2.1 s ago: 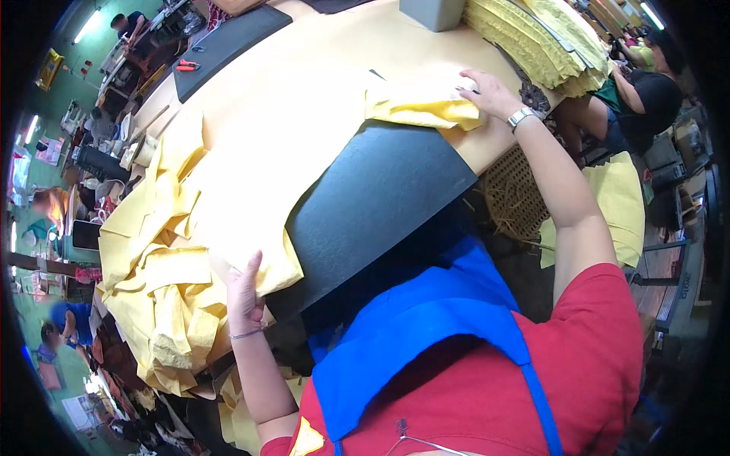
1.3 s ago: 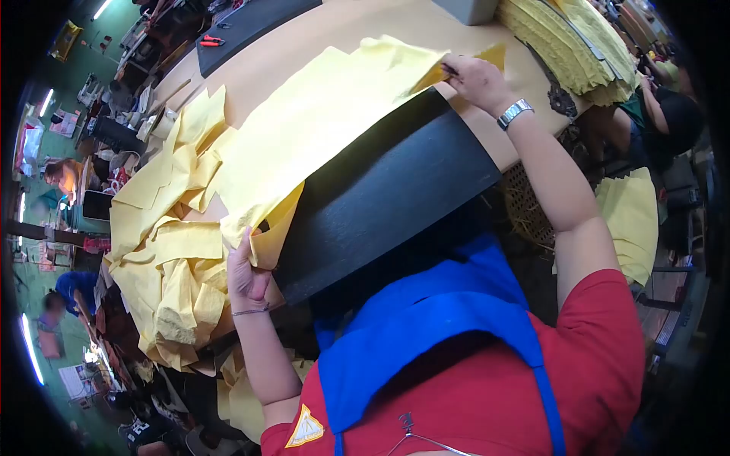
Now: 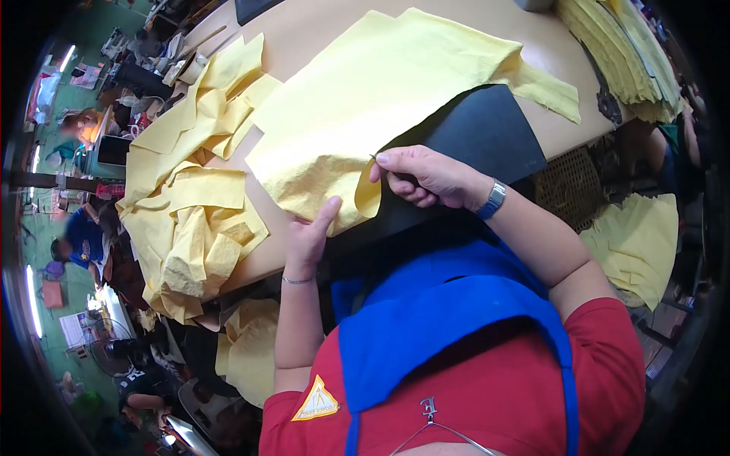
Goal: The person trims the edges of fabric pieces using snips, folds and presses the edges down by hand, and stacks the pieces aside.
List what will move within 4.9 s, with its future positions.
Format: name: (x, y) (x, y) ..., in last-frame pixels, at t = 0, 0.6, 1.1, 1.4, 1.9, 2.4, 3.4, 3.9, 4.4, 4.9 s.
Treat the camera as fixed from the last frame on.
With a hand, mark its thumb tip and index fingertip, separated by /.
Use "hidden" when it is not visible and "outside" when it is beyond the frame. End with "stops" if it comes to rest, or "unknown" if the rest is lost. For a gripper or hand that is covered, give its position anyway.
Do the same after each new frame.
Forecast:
yellow U-shaped fabric piece: hidden hidden (369, 91) (368, 116) (301, 97) (302, 101) (297, 110) (297, 108) (317, 124) (332, 141)
black thread snips: (390, 170) (391, 171) (388, 173) (415, 121) (412, 111) (431, 87) (429, 88) (426, 88) (554, 64) (562, 67)
right hand: (379, 156)/(374, 180) (380, 156)/(376, 183) (371, 157)/(371, 183) (400, 139)/(408, 121) (406, 101)/(402, 109) (423, 70)/(408, 87) (420, 71)/(408, 88) (417, 71)/(406, 88) (540, 50)/(549, 42) (454, 168)/(450, 149)

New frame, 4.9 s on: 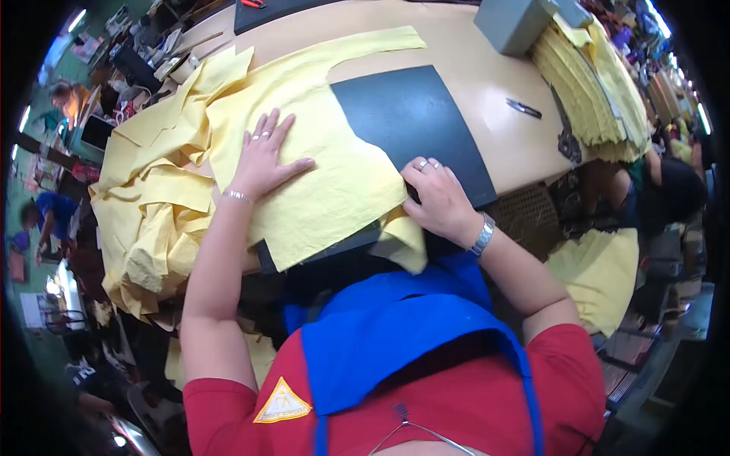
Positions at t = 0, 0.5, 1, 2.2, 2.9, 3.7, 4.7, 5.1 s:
yellow U-shaped fabric piece: (299, 160) (336, 212) (354, 192) (350, 195) (342, 190) (388, 186) (381, 207) (375, 201)
left hand: (313, 166)/(291, 117) (385, 203)/(377, 153) (411, 179)/(401, 152) (364, 146)/(372, 142) (356, 137)/(363, 133) (383, 243)/(376, 181) (371, 160)/(377, 153) (370, 164)/(374, 157)
right hand: (407, 196)/(405, 178) (473, 154)/(453, 122) (426, 156)/(414, 149) (413, 173)/(406, 159) (401, 161)/(386, 147) (445, 108)/(439, 93) (390, 197)/(391, 144) (384, 181)/(388, 147)

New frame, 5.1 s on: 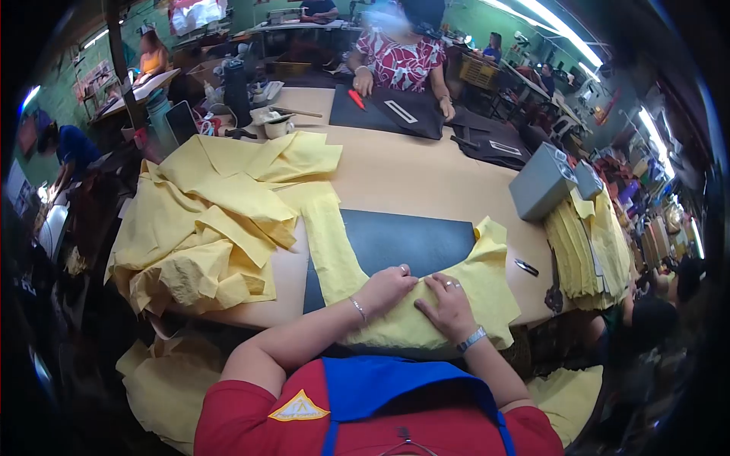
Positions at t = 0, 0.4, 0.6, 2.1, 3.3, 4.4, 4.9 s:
yellow U-shaped fabric piece: (411, 313) (398, 315) (407, 314) (403, 310) (342, 309) (172, 370) (172, 370)
left hand: (411, 286)/(414, 282) (389, 291)/(392, 288) (389, 292)/(391, 289) (347, 276)/(346, 278) (230, 277)/(238, 266) (148, 336)/(139, 334) (296, 194)/(285, 185)
right hand: (419, 302)/(430, 279) (406, 315)/(418, 280) (422, 299)/(433, 271) (367, 316)/(368, 282) (414, 451)/(425, 447) outside outside

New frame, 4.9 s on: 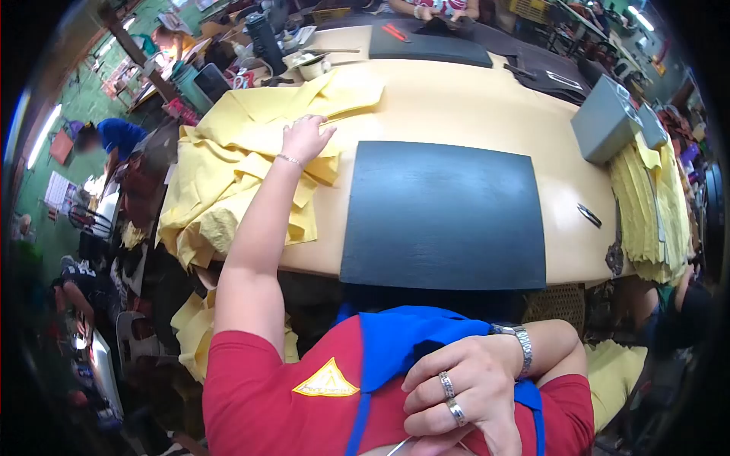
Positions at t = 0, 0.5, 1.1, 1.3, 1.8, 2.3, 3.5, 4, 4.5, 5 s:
yellow U-shaped fabric piece: (291, 108) (314, 98) (365, 91) (461, 143) (483, 210) (498, 221) (432, 153) (323, 112) (442, 89) (418, 152)
left hand: (334, 130)/(323, 122) (350, 94)/(345, 93) (394, 98)/(387, 97) (438, 177)/(433, 151) (432, 180)/(413, 155) (461, 164)/(466, 155) (309, 169)/(318, 150) (344, 25)/(355, 19) (334, 84)/(344, 72) (387, 209)/(385, 198)
right hand: (408, 444)/outside (474, 417)/(468, 399) (491, 443)/(536, 454) (463, 434)/(484, 429) (459, 444)/outside (520, 450)/(501, 447) (455, 418)/outside (471, 411)/(588, 451) (597, 194)/(607, 172) (591, 215)/(595, 215)

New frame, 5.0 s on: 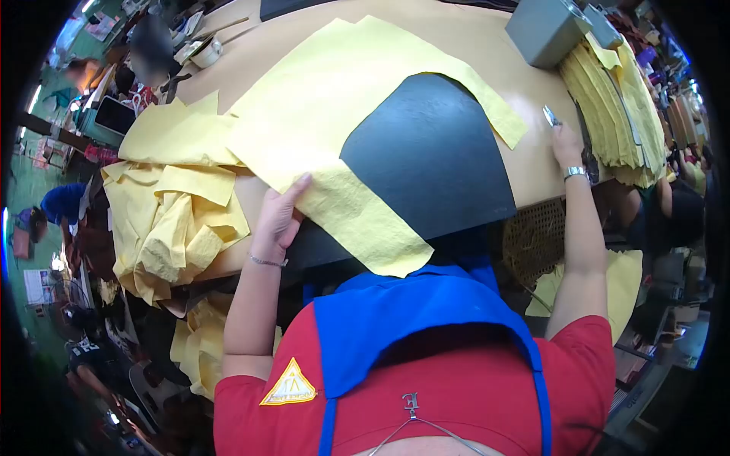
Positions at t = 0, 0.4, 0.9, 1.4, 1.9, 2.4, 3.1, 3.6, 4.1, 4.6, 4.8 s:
black thread snips: (552, 117) (392, 179) (244, 221) (140, 181) (666, 239) (464, 179) (398, 175) (395, 182) (393, 187) stops
yellow U-shaped fabric piece: (325, 103) (320, 109) (336, 103) (341, 155) (399, 79) (382, 133) (373, 114) (378, 119) stops
left hand: (306, 177)/(305, 164) (316, 184)/(318, 166) (197, 249)/(223, 190) (104, 263)/(100, 200) (327, 77)/(305, 31) (316, 176)/(289, 185) (334, 184)/(317, 164) (333, 195)/(329, 177) (326, 200)/(320, 174) stops
right hand: (551, 123)/(556, 123) (367, 195)/(372, 157) (257, 239)/(247, 218) (157, 322)/(164, 338) (563, 94)/(554, 94) (437, 184)/(448, 176) (376, 184)/(378, 172) (371, 214)/(371, 230) (384, 171)/(371, 192) (384, 172)/(373, 195) (387, 176)/(378, 199)

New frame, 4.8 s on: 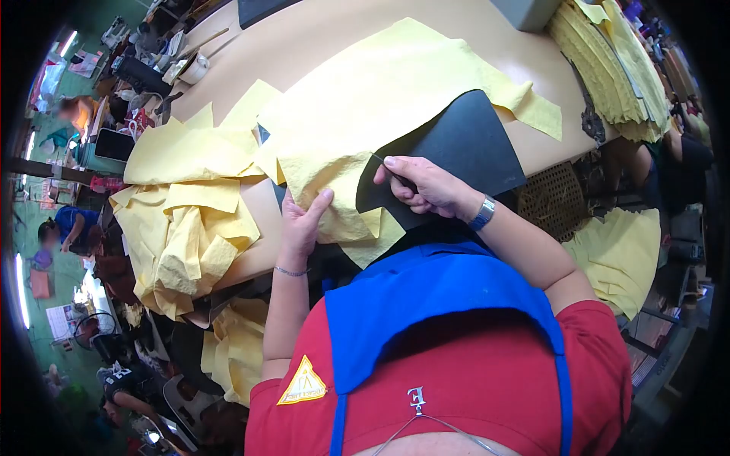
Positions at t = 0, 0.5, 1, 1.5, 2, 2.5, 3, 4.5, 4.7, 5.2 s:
black thread snips: (394, 173) (388, 176) (361, 128) (442, 104) (435, 98) (428, 95) (523, 77) (551, 86) stops
yellow U-shaped fabric piece: (371, 100) (365, 105) (330, 113) (313, 99) (311, 100) (308, 100) (319, 109) (386, 169) stops
left hand: (328, 192)/(316, 166) (332, 195)/(318, 170) (263, 164)/(257, 152) (394, 98)/(387, 97) (390, 95)/(387, 95) (389, 95)/(384, 94) (357, 149)/(354, 104) (447, 136)/(432, 114) (426, 121)/(424, 112) (407, 121)/(412, 119)
right hand: (387, 159)/(381, 184) (382, 165)/(378, 190) (351, 139)/(355, 121) (438, 89)/(424, 104) (431, 85)/(418, 97) (424, 84)/(414, 98) (515, 76)/(522, 81) (451, 114)/(438, 103) (451, 111)/(445, 108) (460, 127)/(446, 117)

